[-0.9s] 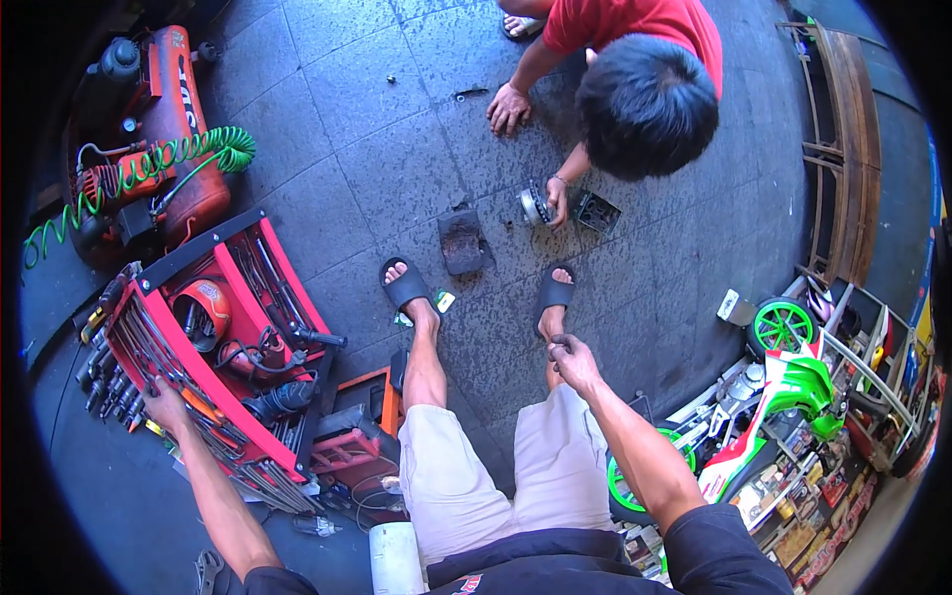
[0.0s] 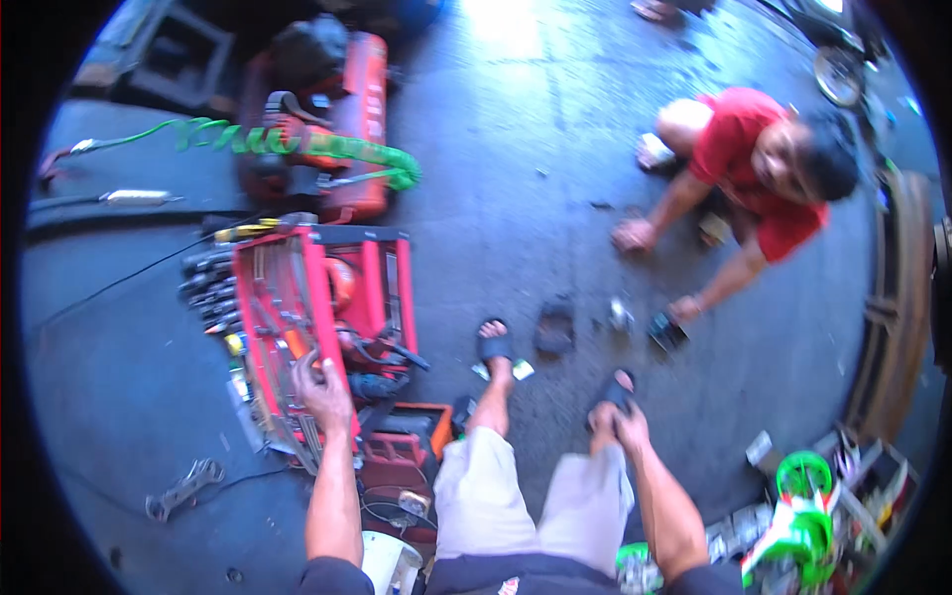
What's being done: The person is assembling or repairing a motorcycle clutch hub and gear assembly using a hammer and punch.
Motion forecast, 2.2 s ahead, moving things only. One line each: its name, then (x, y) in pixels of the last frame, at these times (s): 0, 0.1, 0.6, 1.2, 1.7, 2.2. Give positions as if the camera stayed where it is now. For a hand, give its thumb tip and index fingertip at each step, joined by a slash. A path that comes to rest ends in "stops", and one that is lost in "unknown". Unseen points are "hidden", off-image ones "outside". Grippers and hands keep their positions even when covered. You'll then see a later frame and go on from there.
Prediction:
small dark metal socket tool: (317, 372) (340, 405) (473, 472) (486, 455) (488, 459) (477, 438)
round metal clutch hub assembly: (619, 314) (619, 314) (619, 314) (602, 311) stops
left hand: (317, 367)/(303, 359) (337, 406)/(325, 397) (480, 467)/(477, 461) (494, 453)/(491, 448) (496, 455)/(491, 451) (475, 446)/(465, 445)
right hand: (604, 411)/(613, 397) (593, 392)/(604, 375) (619, 323)/(625, 311) (604, 319)/(605, 300) (603, 318)/(602, 298) (604, 344)/(608, 338)

